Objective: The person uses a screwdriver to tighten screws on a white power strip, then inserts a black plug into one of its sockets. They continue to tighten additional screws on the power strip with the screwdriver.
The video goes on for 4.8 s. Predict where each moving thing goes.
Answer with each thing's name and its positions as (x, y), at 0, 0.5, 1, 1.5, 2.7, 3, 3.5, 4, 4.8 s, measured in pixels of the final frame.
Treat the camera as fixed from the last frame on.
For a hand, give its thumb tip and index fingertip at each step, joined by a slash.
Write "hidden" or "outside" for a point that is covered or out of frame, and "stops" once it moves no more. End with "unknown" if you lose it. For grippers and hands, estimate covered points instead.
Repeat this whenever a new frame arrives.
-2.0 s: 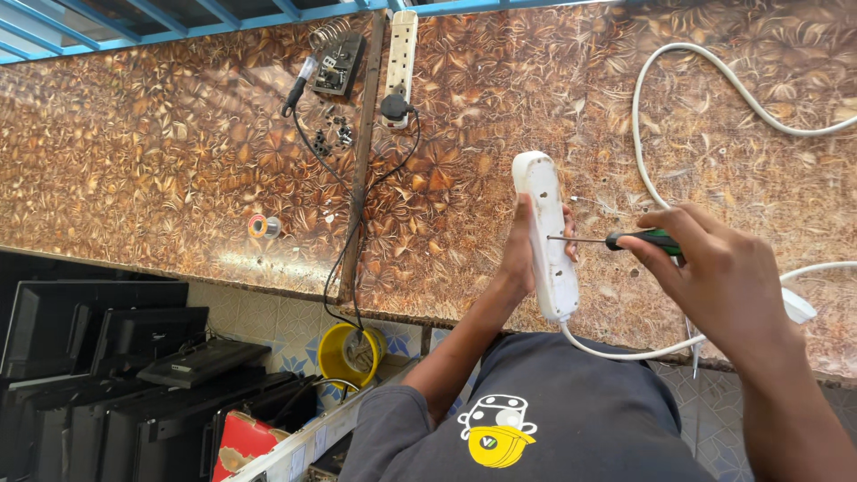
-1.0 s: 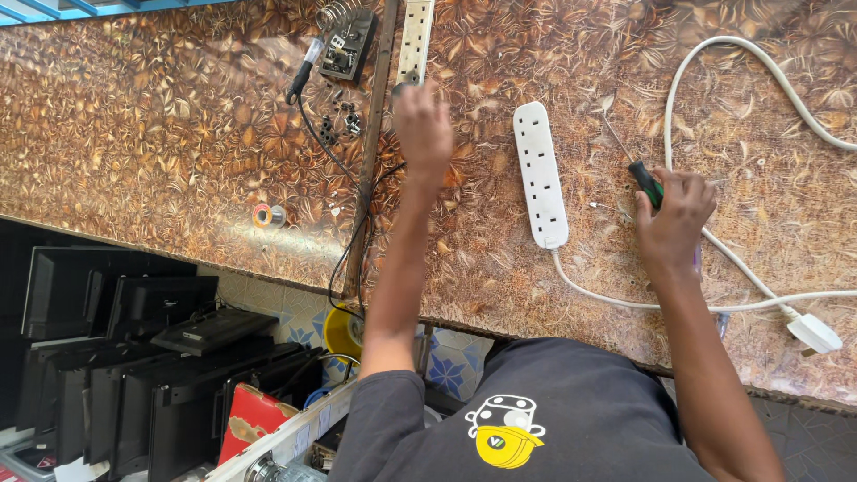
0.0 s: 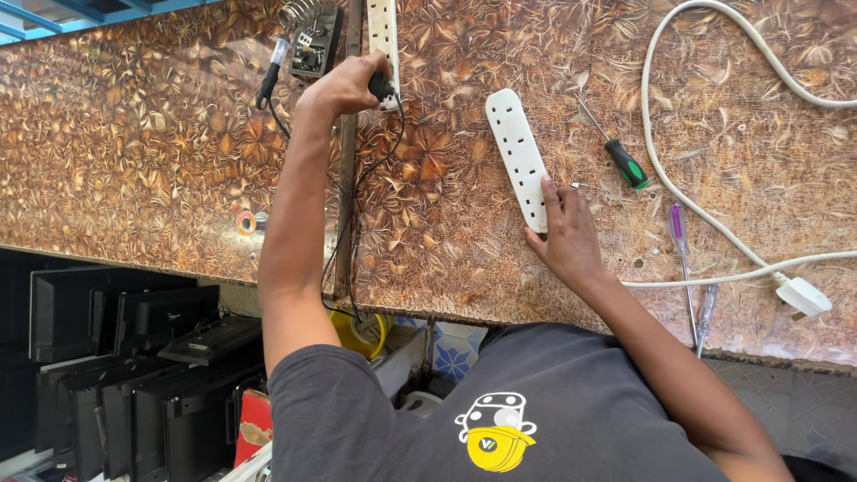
black plug: (380, 86) (535, 188) (544, 208) (529, 197) (541, 205) (542, 207) (542, 206) (542, 208) (510, 175)
left hand: (370, 105)/(388, 81) (518, 202)/(552, 201) (550, 224)/(557, 204) (534, 209)/(532, 175) (543, 226)/(543, 192) (549, 228)/(547, 192) (549, 226)/(546, 188) (552, 223)/(529, 197) (518, 186)/(501, 165)
right hand: (524, 231)/(545, 177) (546, 239)/(565, 191) (552, 236)/(561, 200) (553, 233)/(562, 201) (552, 231)/(561, 200) (553, 231)/(561, 201) (541, 236)/(564, 194) (544, 227)/(560, 196) (539, 225)/(562, 194)

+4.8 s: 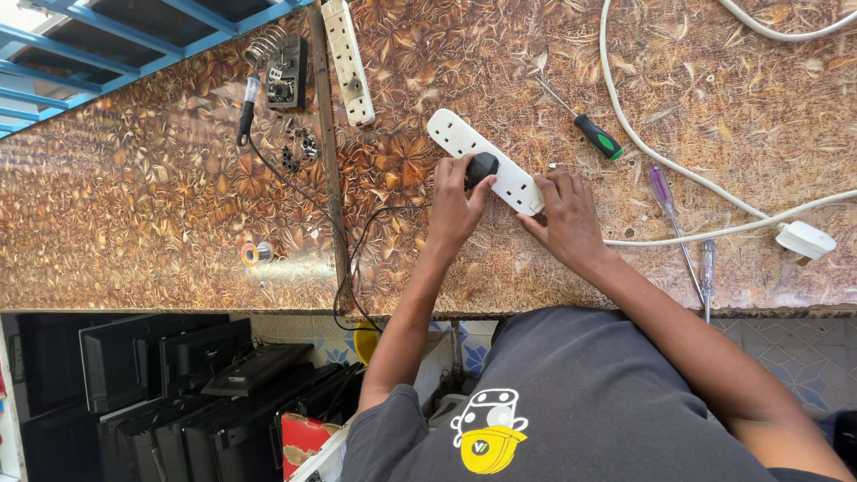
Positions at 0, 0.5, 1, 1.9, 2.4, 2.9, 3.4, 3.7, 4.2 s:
white power strip: (486, 162) (487, 161) (485, 161) (490, 166) (524, 198) (535, 197) (530, 201) (526, 200) (519, 200)
black plug: (482, 169) (494, 170) (496, 168) (498, 176) (538, 203) (531, 205) (524, 207) (508, 206) (495, 213)
left hand: (493, 178)/(474, 161) (502, 183)/(487, 150) (507, 182)/(492, 150) (514, 185)/(490, 160) (518, 217)/(506, 181) (523, 223)/(508, 184) (506, 229)/(489, 189) (506, 229)/(488, 189) (485, 231)/(468, 187)
right hand: (521, 213)/(538, 178) (522, 216)/(539, 178) (521, 214)/(538, 175) (539, 212)/(545, 170) (570, 186)/(564, 152) (519, 174)/(519, 143) (510, 216)/(516, 175) (493, 217)/(497, 181) (480, 223)/(484, 185)

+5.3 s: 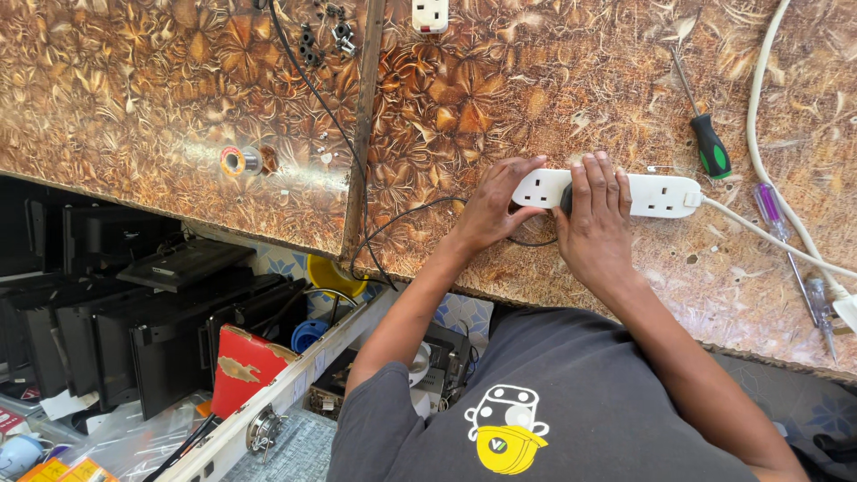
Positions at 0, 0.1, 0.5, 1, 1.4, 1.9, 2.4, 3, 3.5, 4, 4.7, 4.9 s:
black plug: (568, 199) (572, 204) (543, 198) (545, 197) (530, 197) (531, 205) (522, 243) (580, 191) (548, 189) (540, 196) (562, 194) (558, 194)
left hand: (548, 211)/(546, 156) (547, 213)/(546, 158) (535, 206)/(525, 145) (527, 210)/(518, 164) (524, 207)/(520, 166) (529, 207)/(519, 166) (529, 202)/(521, 166) (534, 210)/(522, 165) stops
right hand: (553, 209)/(573, 167) (562, 213)/(569, 172) (527, 207)/(533, 165) (531, 203)/(539, 155) (521, 199)/(521, 156) (518, 208)/(517, 170) (508, 256)/(505, 216) (568, 205)/(587, 164) (531, 200)/(549, 170) (525, 202)/(541, 177) (551, 207)/(570, 175) (548, 207)/(565, 175)

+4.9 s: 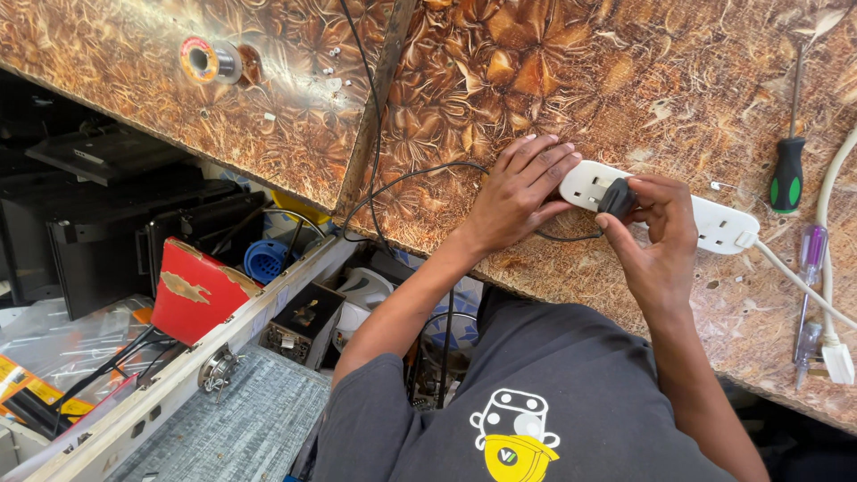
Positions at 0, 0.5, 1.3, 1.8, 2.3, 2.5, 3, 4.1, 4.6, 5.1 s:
white power strip: (656, 208) (654, 206) (663, 208) (676, 214) stops
black plug: (616, 199) (586, 196) (592, 191) (601, 195) (607, 199) (610, 198) (620, 206) (670, 216) stops
left hand: (576, 208)/(579, 158) (575, 208)/(580, 154) (575, 206)/(582, 156) (572, 196)/(602, 162) (597, 226)/(619, 173) (591, 215)/(619, 172) (610, 226)/(627, 179) (673, 233)/(681, 185) (674, 236)/(676, 191) (653, 241)/(671, 188)
right hand: (604, 214)/(635, 182) (566, 200)/(597, 174) (581, 210)/(598, 172) (694, 238)/(717, 212) (643, 234)/(675, 195) (642, 234)/(673, 194) (645, 232)/(675, 199) (643, 232)/(677, 196) (643, 230)/(678, 193) (650, 228)/(683, 198)

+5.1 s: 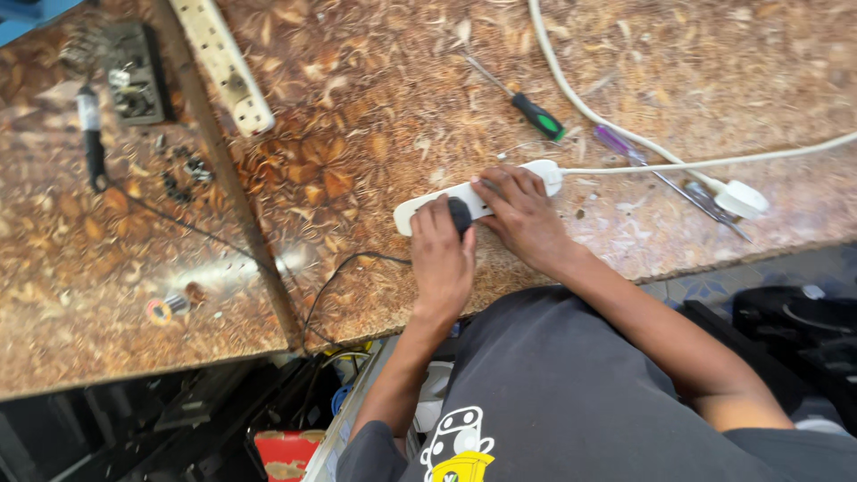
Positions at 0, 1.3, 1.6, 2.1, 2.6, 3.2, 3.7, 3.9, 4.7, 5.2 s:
green and black screwdriver: (524, 104) (523, 108) (512, 159) (466, 205) (454, 200) (458, 178) (448, 238) (449, 187) (462, 207) (495, 242)
black plug: (457, 214) (374, 168) stops
left hand: (473, 230)/(445, 193) (463, 227)/(428, 190) stops
right hand: (479, 219)/(474, 187) (524, 126)/(545, 107) (502, 177)/(511, 144) (453, 208)/(471, 199) (431, 213)/(438, 205) (429, 175)/(443, 182) (425, 240)/(432, 242) (425, 196)/(437, 197) (442, 211)/(448, 213) (478, 248)/(505, 261)

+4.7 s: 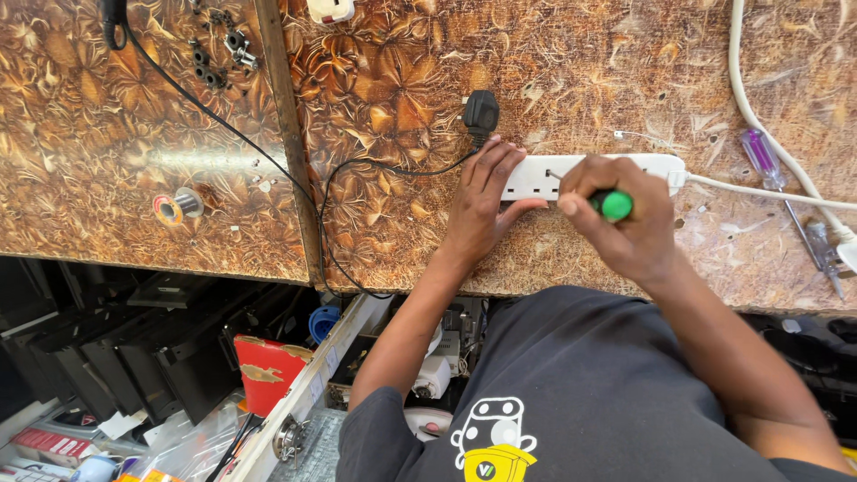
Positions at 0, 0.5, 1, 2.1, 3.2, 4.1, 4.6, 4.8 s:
green and black screwdriver: (597, 198) (644, 260) (585, 264) (662, 225) (585, 183) (602, 170) (597, 167) (594, 167)
right hand: (565, 195)/(571, 199) (616, 260)/(635, 280) (566, 309)/(583, 303) (645, 234)/(651, 234) (546, 200)/(556, 186) (566, 175)/(576, 165) (559, 169)/(571, 163) (555, 173)/(569, 166)

